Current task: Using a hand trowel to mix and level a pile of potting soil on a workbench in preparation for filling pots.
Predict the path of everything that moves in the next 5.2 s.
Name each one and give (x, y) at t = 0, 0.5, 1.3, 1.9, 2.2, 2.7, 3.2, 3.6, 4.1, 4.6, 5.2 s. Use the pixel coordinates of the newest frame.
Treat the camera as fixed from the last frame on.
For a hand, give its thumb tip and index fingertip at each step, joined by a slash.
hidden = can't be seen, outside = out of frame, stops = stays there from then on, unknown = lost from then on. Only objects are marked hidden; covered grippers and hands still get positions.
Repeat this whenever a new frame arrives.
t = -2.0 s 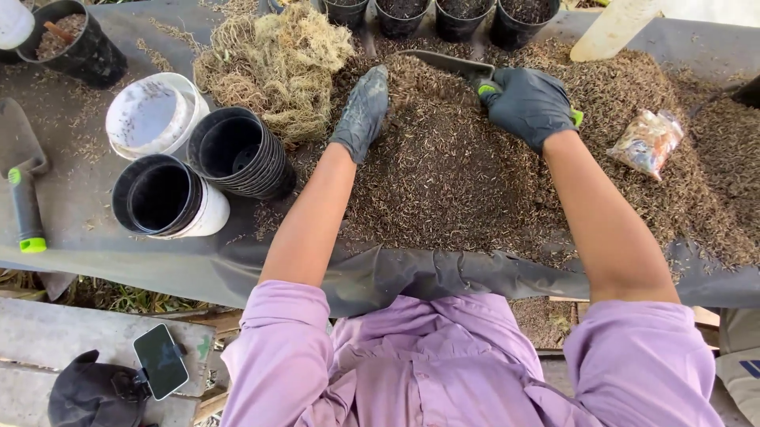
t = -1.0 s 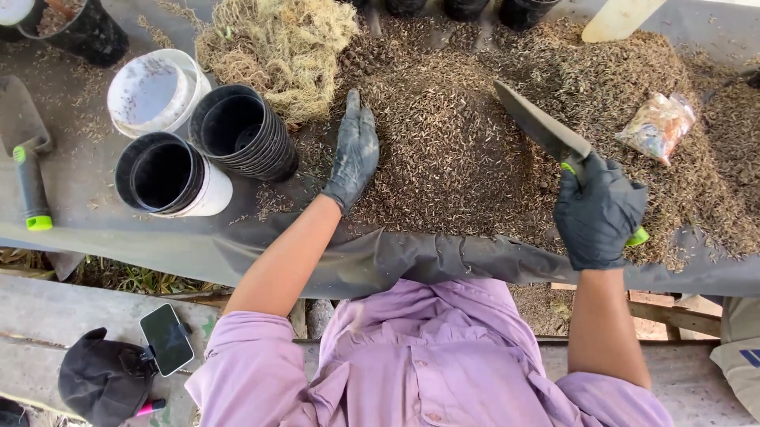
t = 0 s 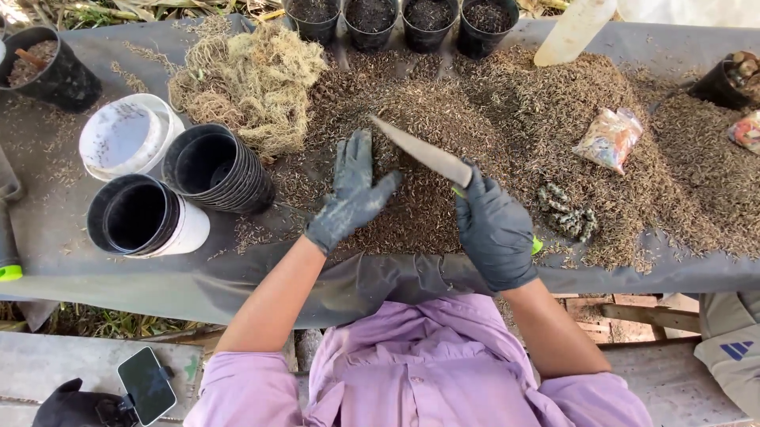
hand trowel with green and grey handle: (457, 173) (511, 190) (456, 182) (522, 169) (464, 168) (499, 143) (519, 153) (521, 161) (486, 178) (483, 216) (452, 180)
left hand: (405, 168)/(374, 129) (379, 224)/(373, 179) (365, 161)/(361, 132) (361, 150)/(350, 126) (385, 141)/(370, 117) (372, 135)/(343, 115) (393, 163)/(374, 123) (408, 170)/(391, 118) (367, 173)/(379, 128) (333, 190)/(322, 153) (351, 144)/(337, 111)
right hand: (464, 191)/(479, 159) (513, 211)/(519, 191) (463, 193)/(464, 178) (520, 181)/(527, 173) (468, 188)/(481, 168) (495, 167)/(509, 159) (520, 164)/(523, 162) (515, 177)/(522, 162) (489, 179)/(486, 175) (489, 230)/(487, 220) (462, 189)/(462, 179)

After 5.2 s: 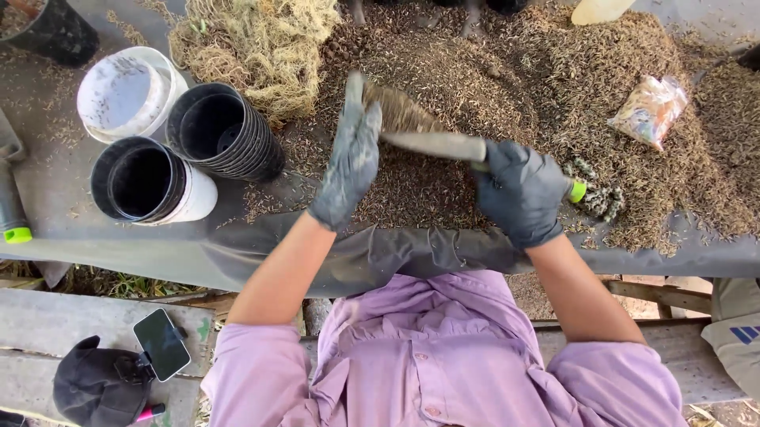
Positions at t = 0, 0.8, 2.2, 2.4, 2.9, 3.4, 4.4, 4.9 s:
hand trowel with green and grey handle: (475, 149) (562, 107) (521, 95) (517, 86) (553, 220) (517, 207) (504, 98) (542, 127)
left hand: (370, 107)/(354, 69) (390, 121)/(345, 92) (384, 83)/(357, 67) (381, 96)/(375, 65) (362, 177)/(348, 139) (393, 211)/(371, 167) (382, 105)/(379, 73) (369, 112)/(378, 87)
right hand: (486, 159)/(487, 149) (564, 122)/(582, 126) (519, 127)/(533, 117) (510, 112)/(529, 90) (561, 221)/(551, 206) (509, 224)/(514, 191) (509, 112)/(517, 91) (556, 138)/(553, 132)

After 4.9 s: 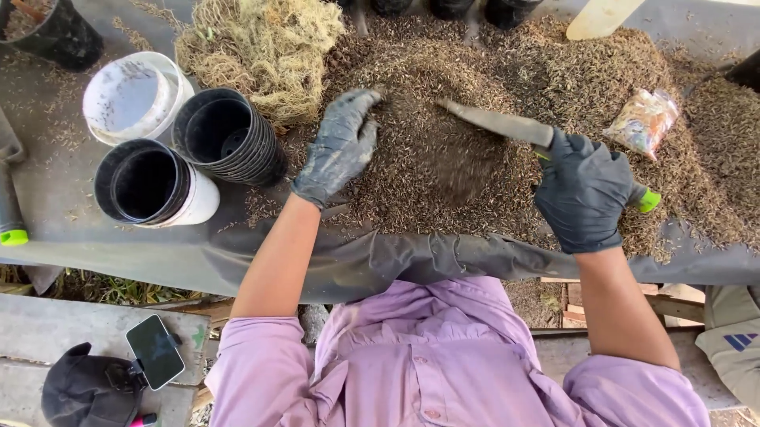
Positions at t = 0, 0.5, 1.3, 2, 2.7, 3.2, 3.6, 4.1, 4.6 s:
hand trowel with green and grey handle: (540, 135) (470, 163) (435, 215) (502, 140) (504, 60) (507, 52) (564, 153) (515, 186) (483, 157)
pile of dark potting soil mixed with husks: (437, 142) (433, 135) (427, 130) (433, 136) stops
left hand: (371, 119)/(380, 94) (359, 102)/(360, 78) (325, 89)/(334, 66) (380, 111)/(369, 79) (372, 52)/(372, 45) (384, 43)/(382, 30) (366, 77)/(371, 61) (358, 89)/(364, 69) (368, 81)/(378, 68)
right hand: (554, 145)/(551, 140) (478, 171)/(481, 165) (440, 224)/(456, 210) (521, 146)/(523, 160) (517, 82)/(519, 88) (514, 71)/(513, 86) (576, 154)/(576, 129) (522, 185)/(513, 166) (493, 161)/(482, 135)

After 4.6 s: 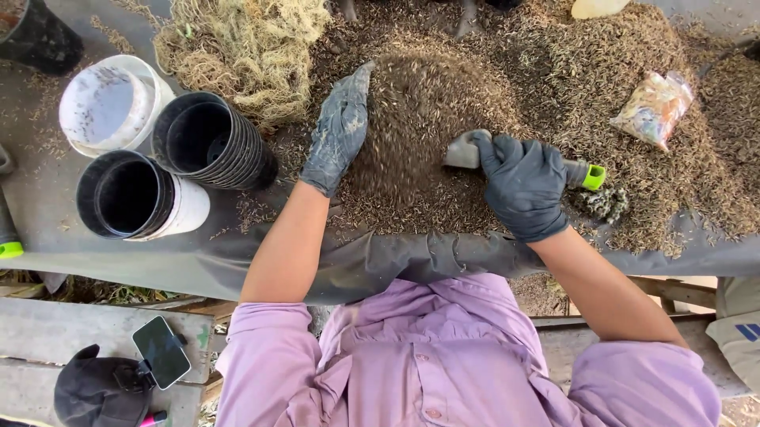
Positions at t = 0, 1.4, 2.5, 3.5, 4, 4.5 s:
hand trowel with green and grey handle: (484, 152) (492, 29) (449, 37) (488, 43) (462, 7) (464, 31)
left hand: (361, 75)/(371, 60) (341, 69)/(352, 51) (333, 68)/(344, 53) (344, 64)/(357, 48) (340, 72)/(331, 49) (341, 75)/(336, 55)
right hand: (496, 155)/(483, 129) (500, 45)/(499, 55) (465, 41)/(456, 46) (496, 66)/(500, 78) (468, 5)/(478, 18) (466, 44)/(467, 37)

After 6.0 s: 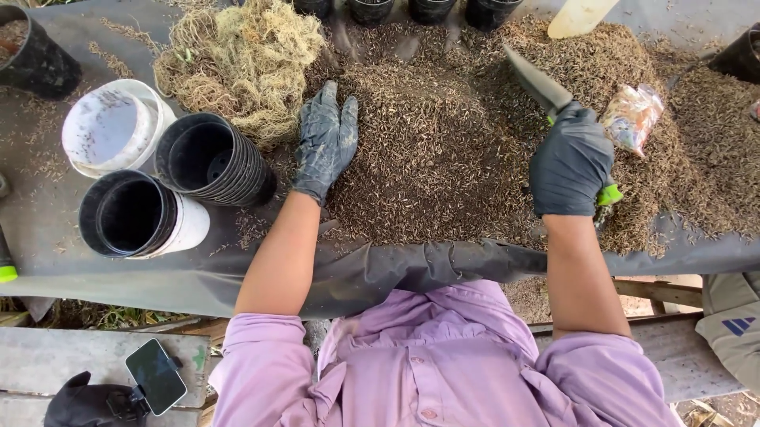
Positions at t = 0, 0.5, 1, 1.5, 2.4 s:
hand trowel with green and grey handle: (555, 101) (501, 65) (464, 64) (507, 230) (471, 164)
left hand: (355, 96)/(335, 79) (344, 101)/(325, 87) (346, 86)/(347, 56) (338, 96)/(331, 82) (354, 122)/(343, 93)
right hand: (552, 114)/(561, 110) (516, 84)/(519, 91) (476, 87)/(476, 88) (513, 234)/(517, 224) (479, 167)/(490, 168)

